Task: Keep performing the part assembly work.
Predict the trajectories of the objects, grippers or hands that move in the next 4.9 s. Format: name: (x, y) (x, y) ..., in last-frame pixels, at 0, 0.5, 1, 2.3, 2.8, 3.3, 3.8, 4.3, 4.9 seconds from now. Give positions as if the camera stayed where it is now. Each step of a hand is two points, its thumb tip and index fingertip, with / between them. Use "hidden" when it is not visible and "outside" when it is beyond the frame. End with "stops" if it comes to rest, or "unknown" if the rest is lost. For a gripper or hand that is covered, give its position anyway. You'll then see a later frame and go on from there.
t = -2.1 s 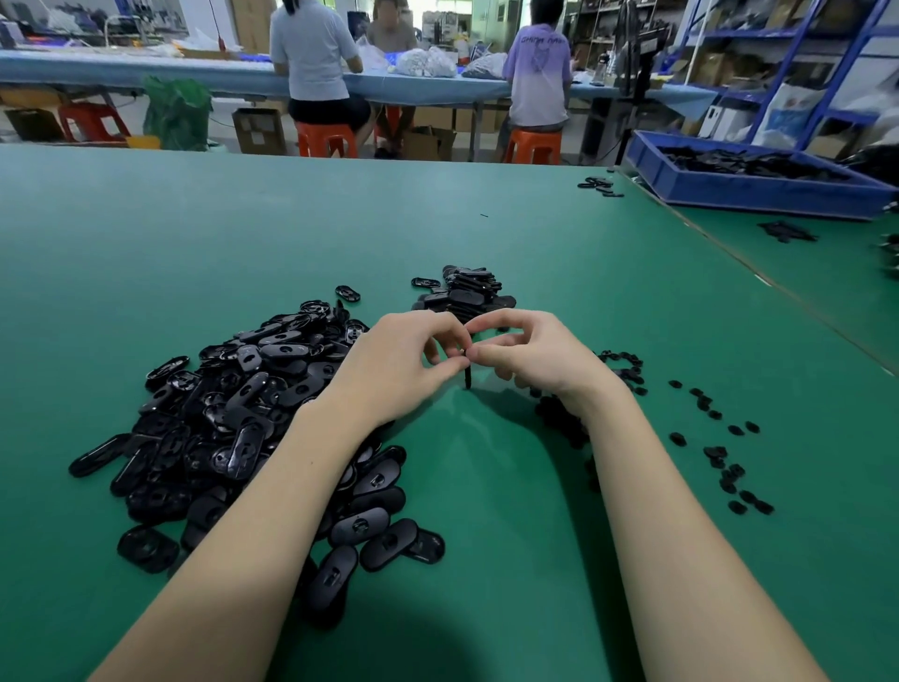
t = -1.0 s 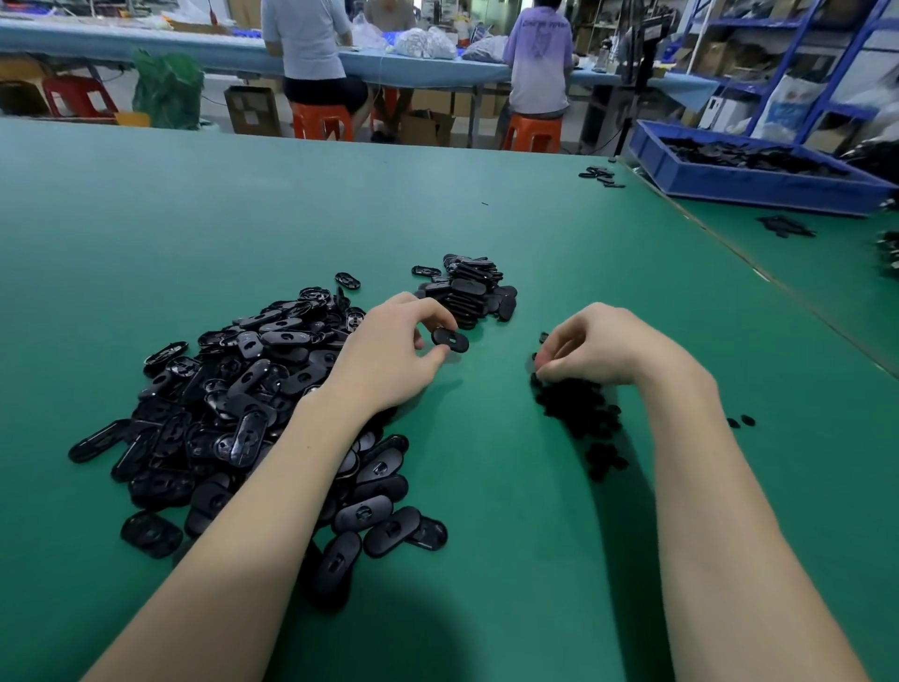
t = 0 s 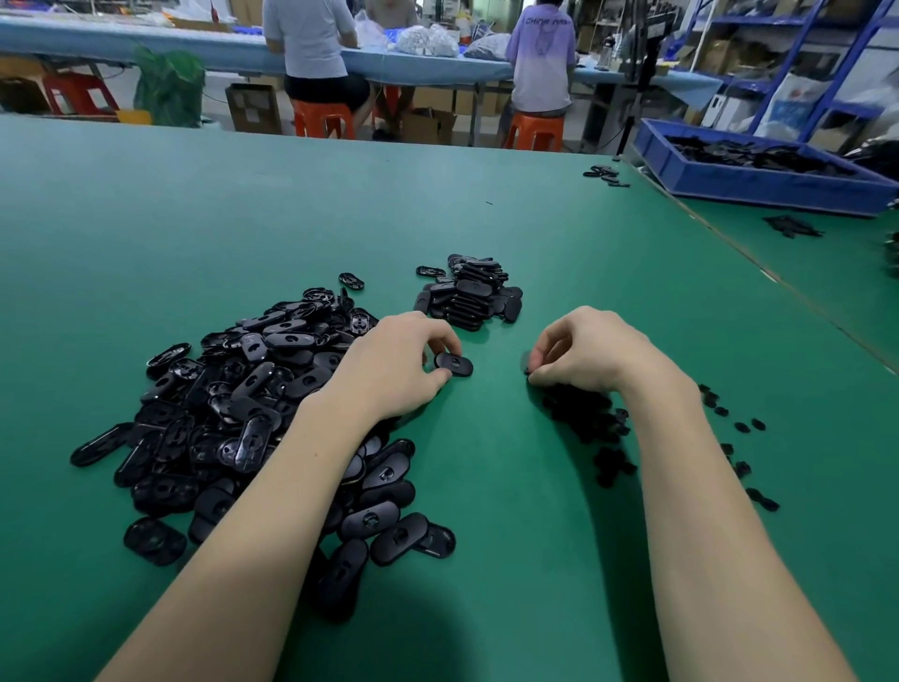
black oval plastic plate: (454, 364) (467, 347) (471, 345) (452, 332) (453, 333) (455, 320) (478, 271) (476, 279) (476, 279)
small black round insert: (528, 371) (477, 336) (477, 342) hidden hidden hidden hidden hidden hidden
left hand: (450, 367)/(463, 356) (467, 355)/(472, 336) (473, 352)/(483, 334) (456, 342)/(460, 328) (458, 345)/(459, 333) (437, 318)/(436, 305) (399, 309)/(402, 315) (421, 346)/(410, 340) (381, 327)/(405, 326)
right hand: (532, 378)/(530, 371) (480, 341)/(483, 339) (475, 344)/(483, 339) (465, 335)/(473, 337) (461, 341)/(474, 342) (467, 332)/(470, 318) (490, 276)/(492, 265) (496, 292)/(492, 286) (459, 346)/(457, 351)

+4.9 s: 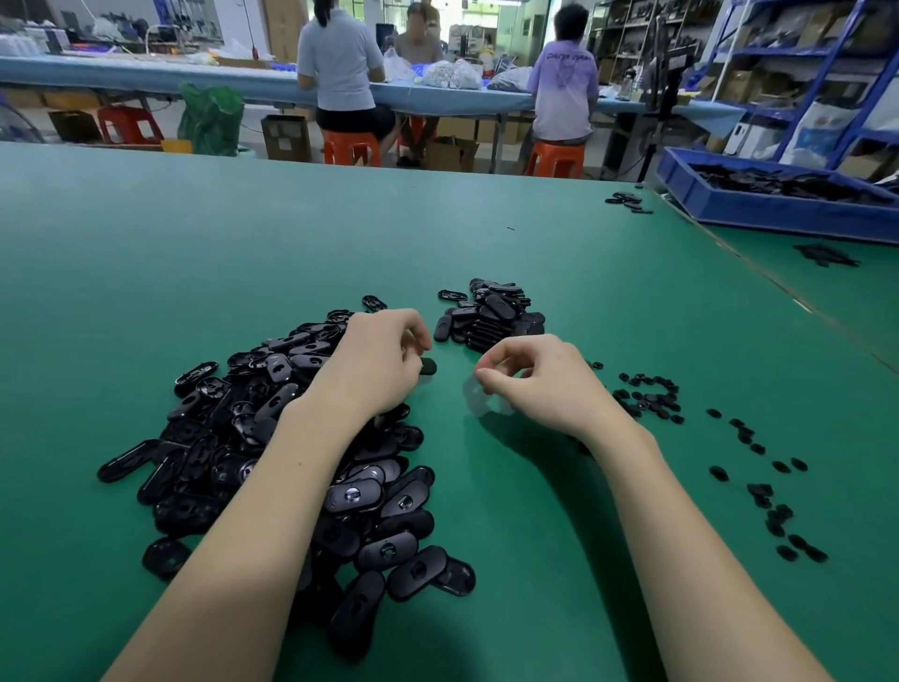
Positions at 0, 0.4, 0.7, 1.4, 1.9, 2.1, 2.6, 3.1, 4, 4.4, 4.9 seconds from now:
black oval plastic plate: (424, 367) (470, 356) (481, 357) (475, 364) (477, 363) (478, 361) (481, 363) (476, 346) (476, 344) (472, 339) (559, 331)
left hand: (404, 350)/(428, 350) (457, 355)/(468, 345) (481, 375)/(477, 353) (471, 377)/(469, 360) (473, 375)/(469, 357) (479, 371)/(471, 353) (487, 370)/(482, 353) (481, 360)/(485, 343) (482, 352)/(483, 345) (478, 343)/(474, 339) (445, 335)/(455, 335)
right hand: (482, 372)/(479, 377) (481, 352)/(478, 361) (497, 352)/(495, 364) (549, 390)/(551, 389) (506, 353)/(498, 348) (503, 355)/(496, 355) (494, 358)/(494, 358) (487, 344)/(495, 338) (485, 351)/(497, 354) (482, 346)/(491, 342) (566, 333)/(571, 333)

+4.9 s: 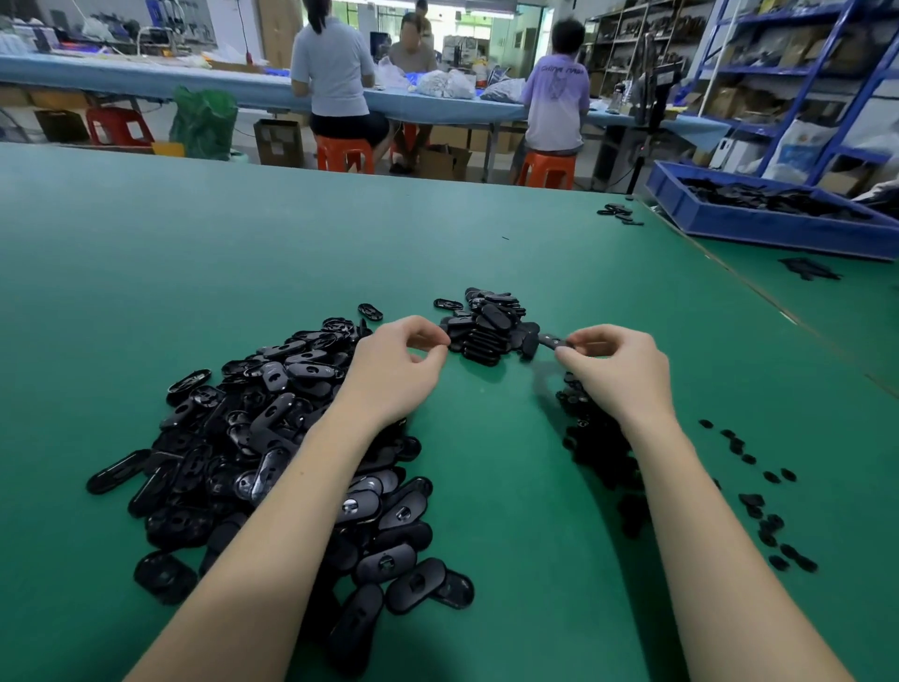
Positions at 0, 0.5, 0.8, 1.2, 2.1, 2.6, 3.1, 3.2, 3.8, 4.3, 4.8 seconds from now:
black oval plastic plate: (555, 342) (523, 338) (523, 341) (524, 343) (524, 343) (524, 343) (524, 343) (524, 343) (524, 343) hidden hidden
black oval plastic plate: hidden hidden hidden hidden (478, 393) (479, 387) (476, 383) (473, 378) (483, 366) (492, 371) (495, 374)
small black round insert: hidden hidden hidden hidden hidden hidden (558, 438) (554, 436) (518, 374) (506, 367) (501, 371)
left hand: (442, 345)/(452, 345) (415, 341)/(442, 346) (406, 341)/(445, 346) (394, 340)/(431, 345) (483, 373)/(487, 384) (485, 397)/(489, 378) (477, 393)/(488, 378) (475, 389)/(482, 372) (458, 366)/(487, 349) (484, 382)/(487, 362) (493, 386)/(497, 366)
right hand: (561, 344)/(566, 344) (524, 326)/(532, 325) (530, 335)/(528, 334) (429, 423)/(433, 426) (492, 385)/(500, 383) (558, 416)/(567, 416) (558, 441)/(557, 430) (554, 436)/(551, 430) (519, 375)/(517, 375) (511, 364)/(510, 361) (505, 371)/(509, 370)

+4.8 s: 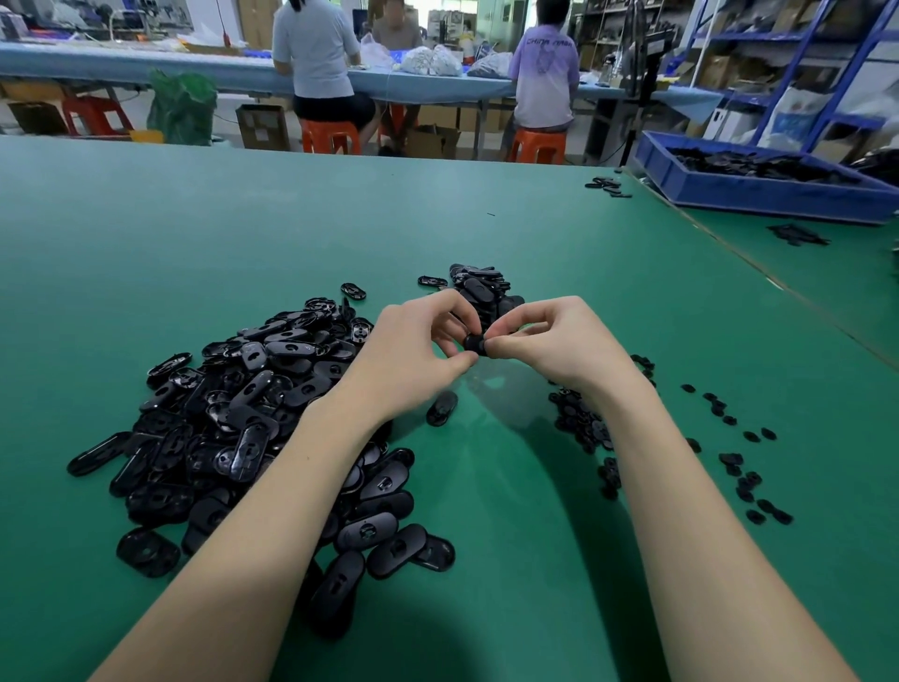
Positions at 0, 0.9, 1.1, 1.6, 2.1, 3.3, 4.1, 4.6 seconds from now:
black oval plastic plate: (441, 409) (441, 409) (441, 409) (441, 409) (441, 409) (447, 399) (473, 369) (467, 373)
left hand: (474, 357)/(476, 336) (465, 345)/(473, 340) (462, 342)/(470, 340) (466, 345)/(465, 341) (458, 345)/(455, 336) (457, 400)/(464, 386) (474, 380)/(476, 355) (471, 373)/(466, 358)
right hand: (485, 341)/(490, 340) (473, 352)/(482, 350) (475, 348)/(481, 349) (471, 361)/(482, 360) (472, 365)/(472, 345) (492, 355)/(494, 359) (481, 359)/(487, 368) (566, 368)/(560, 364)

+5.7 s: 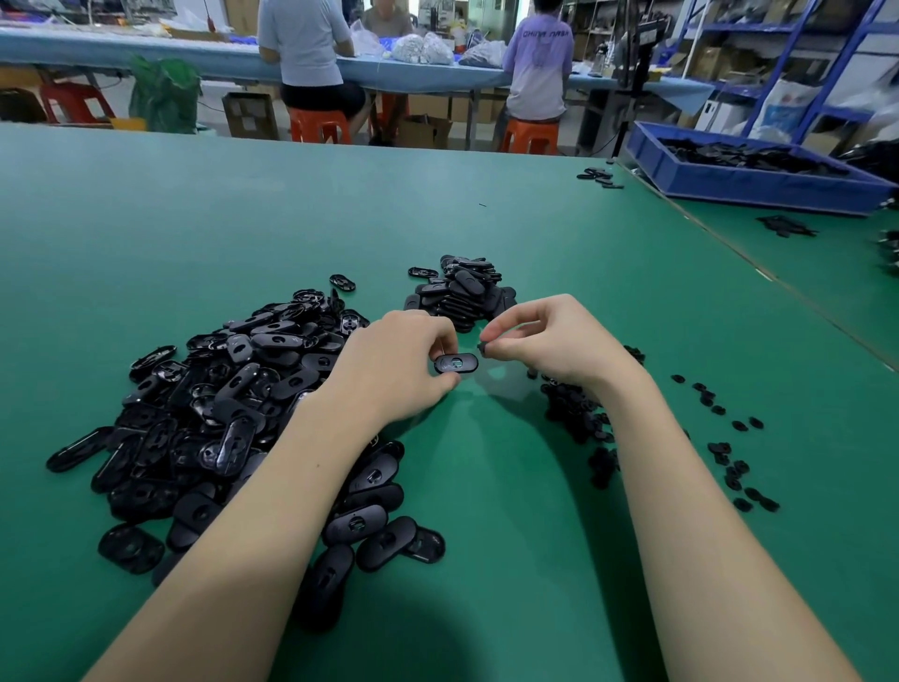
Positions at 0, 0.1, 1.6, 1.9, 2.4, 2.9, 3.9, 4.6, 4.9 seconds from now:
black oval plastic plate: (457, 363) (456, 362) (451, 361) (449, 363) (451, 361) (455, 363) (446, 359) (510, 297) (491, 295)
left hand: (458, 368)/(455, 351) (459, 366)/(454, 350) (460, 366)/(467, 358) (450, 363)/(462, 362) (456, 362)/(463, 360) (459, 368)/(466, 368) (444, 357)/(443, 350) stops
right hand: (486, 349)/(482, 343) (484, 348)/(478, 343) (454, 367)/(475, 360) (454, 370)/(471, 366) (463, 366)/(474, 365) (464, 372)/(474, 370) (463, 372)/(460, 352) (515, 300)/(520, 291) (492, 305)/(501, 293)

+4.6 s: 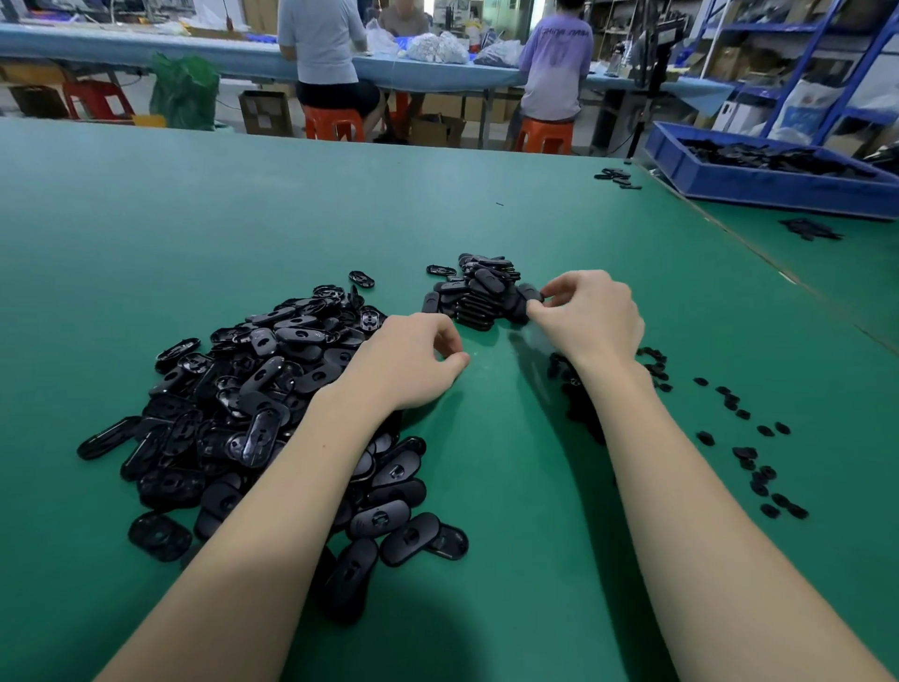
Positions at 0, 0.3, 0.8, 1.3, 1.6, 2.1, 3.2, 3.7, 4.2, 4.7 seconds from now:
black oval plastic plate: (531, 295) (511, 294) hidden hidden hidden hidden hidden hidden hidden hidden
black oval plastic plate: hidden hidden (408, 447) (453, 380) (491, 339) (478, 353) (473, 356) (459, 346) (470, 346) (459, 348)
small black round insert: hidden hidden hidden hidden hidden (551, 373) (487, 345) (497, 338) (480, 352) (467, 353)
left hand: (468, 353)/(462, 354) (463, 349)/(461, 353) (457, 316)/(456, 354) (461, 335)/(464, 364) (486, 345)/(483, 344) (470, 354)/(475, 347) (462, 355)/(480, 355) (455, 350)/(468, 330) (468, 369)/(472, 338) (457, 371)/(467, 342)
right hand: (535, 299)/(541, 290) (512, 304)/(521, 292) (423, 437)/(425, 435) (471, 379)/(476, 375) (501, 343)/(505, 331) (552, 365)/(555, 363) (482, 351)/(485, 345) (499, 345)/(502, 339) (485, 357)/(487, 355) (469, 351)/(476, 347)

